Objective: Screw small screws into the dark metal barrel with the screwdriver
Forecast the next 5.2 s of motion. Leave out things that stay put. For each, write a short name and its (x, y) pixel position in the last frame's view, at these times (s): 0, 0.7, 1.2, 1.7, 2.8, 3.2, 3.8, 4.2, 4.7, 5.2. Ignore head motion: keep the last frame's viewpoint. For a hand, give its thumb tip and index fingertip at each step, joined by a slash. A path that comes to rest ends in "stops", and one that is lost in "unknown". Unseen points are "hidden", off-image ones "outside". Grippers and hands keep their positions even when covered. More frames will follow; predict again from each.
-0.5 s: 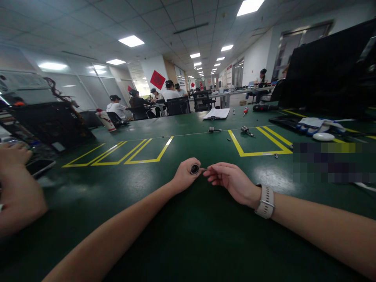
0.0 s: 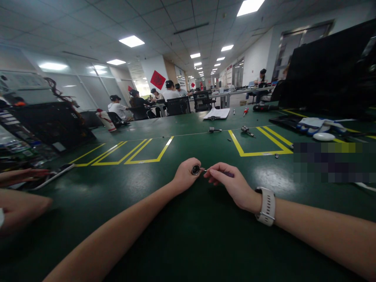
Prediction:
right hand: (211, 170)/(207, 174) (216, 166)/(214, 171) (208, 174)/(204, 178) (211, 172)/(208, 179) (213, 169)/(210, 174) (212, 170)/(208, 175) (214, 168)/(211, 172) (217, 167)/(215, 171) (220, 164)/(219, 171) (213, 169)/(208, 174)

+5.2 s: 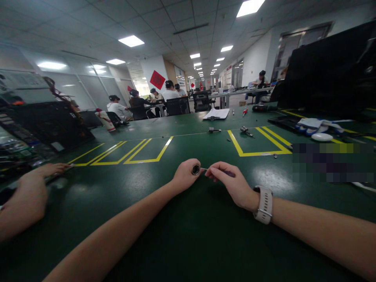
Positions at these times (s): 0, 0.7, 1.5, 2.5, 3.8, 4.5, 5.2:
dark metal barrel: (196, 169) (196, 170) (197, 172) (198, 174) (197, 172) (186, 160) (192, 175)
purple-handled screwdriver: (219, 172) (218, 175) (219, 174) (219, 174) (223, 170) (201, 175) (254, 224)
left hand: (202, 170)/(199, 172) (201, 170)/(199, 171) (201, 172)/(199, 174) (200, 174)/(201, 176) (201, 172)/(200, 174) (196, 157)/(188, 159) (202, 179)/(200, 171)
right hand: (212, 169)/(207, 174) (209, 174)/(205, 179) (210, 171)/(207, 177) (211, 173)/(209, 180) (219, 167)/(220, 175) (196, 180)/(192, 177) (248, 231)/(236, 230)

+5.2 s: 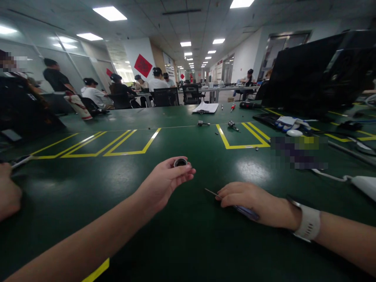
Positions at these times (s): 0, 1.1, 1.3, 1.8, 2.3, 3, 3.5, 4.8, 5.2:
dark metal barrel: (180, 164) (203, 186) (201, 186) (203, 187) (203, 191) (203, 193) (203, 192) (203, 186) (203, 180)
purple-handled screwdriver: (236, 206) (242, 177) (241, 176) (242, 173) (244, 205) (241, 222) (242, 225) (240, 177) (245, 181)
left hand: (190, 168)/(188, 160) (205, 191)/(205, 176) (204, 190)/(204, 175) (207, 192)/(207, 178) (209, 193)/(209, 181) (209, 191)/(209, 182) (210, 190)/(210, 182) (208, 189)/(205, 178) (207, 185)/(205, 172)
right hand: (231, 212)/(220, 213) (231, 181)/(233, 191) (229, 180)/(231, 189) (238, 169)/(234, 177) (228, 208)/(218, 202) (227, 222)/(214, 217) (226, 223)/(215, 218) (229, 178)/(229, 187) (234, 182)/(230, 190)

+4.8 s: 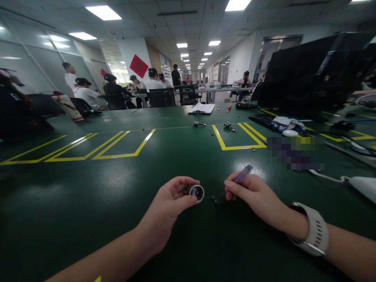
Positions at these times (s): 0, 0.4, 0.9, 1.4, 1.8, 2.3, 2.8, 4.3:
dark metal barrel: (196, 193) (196, 186) (197, 190) (198, 190) (197, 194) (198, 198) (195, 190) (194, 185)
purple-handled screwdriver: (237, 182) (241, 188) (242, 203) (241, 208) (240, 214) (242, 227) (252, 196) (233, 190)
left hand: (202, 196)/(199, 184) (200, 192)/(199, 177) (200, 194)/(201, 180) (201, 195)/(203, 180) (203, 195)/(203, 185) (203, 197)/(205, 187) (201, 195)/(199, 180) (201, 193)/(194, 178)
right hand: (224, 184)/(224, 193) (230, 189)/(225, 198) (228, 205)/(218, 201) (227, 208)/(216, 203) (224, 214)/(211, 206) (227, 227)/(212, 220) (234, 197)/(226, 195) (222, 192)/(216, 196)

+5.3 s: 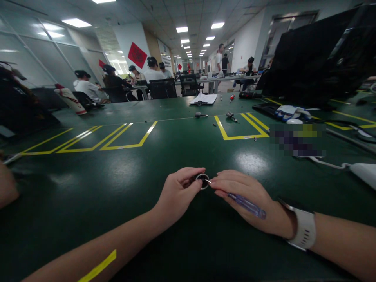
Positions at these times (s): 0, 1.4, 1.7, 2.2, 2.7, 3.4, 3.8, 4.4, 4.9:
purple-handled screwdriver: (237, 198) (238, 203) (238, 205) (239, 206) (240, 207) (243, 205) (243, 205) (244, 200) (238, 195)
right hand: (221, 197)/(208, 188) (222, 203)/(209, 194) (222, 203)/(210, 193) (223, 206)/(211, 193) (223, 205)/(211, 194) (224, 199)/(211, 195) (224, 202)/(212, 198) (225, 196)/(213, 194) (222, 193)/(214, 195)

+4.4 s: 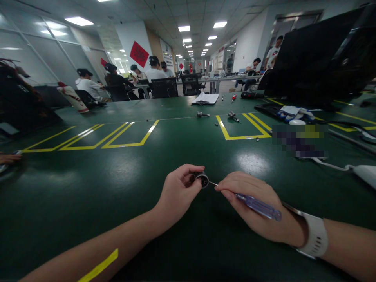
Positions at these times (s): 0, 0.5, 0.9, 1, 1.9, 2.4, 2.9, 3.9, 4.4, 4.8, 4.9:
dark metal barrel: (201, 180) (199, 175) (197, 172) (197, 172) (199, 172) (204, 181) (202, 183) (182, 144) (189, 145) (189, 149) (189, 149)
purple-handled screwdriver: (247, 200) (241, 195) (233, 179) (232, 179) (242, 201) (240, 202) (239, 207) (224, 150) (222, 142) (257, 116) (285, 117)
small metal screw: hidden (203, 192) (203, 192) (203, 192) (203, 179) hidden hidden hidden hidden hidden hidden
left hand: (203, 181)/(205, 171) (202, 178)/(202, 168) (200, 176)/(200, 166) (200, 175)/(200, 165) (200, 175)/(200, 163) (205, 181)/(207, 171) (203, 181)/(207, 173) (198, 147)/(190, 146) (195, 149)/(193, 140) (199, 151)/(196, 148) (200, 151)/(196, 149)
right hand: (227, 196)/(216, 193) (225, 193)/(216, 194) (220, 181)/(216, 187) (218, 182)/(214, 189) (224, 197)/(213, 193) (224, 197)/(211, 190) (222, 202)/(209, 194) (209, 153)/(205, 154) (213, 138)/(213, 141) (245, 120)/(243, 124) (271, 119)/(269, 125)

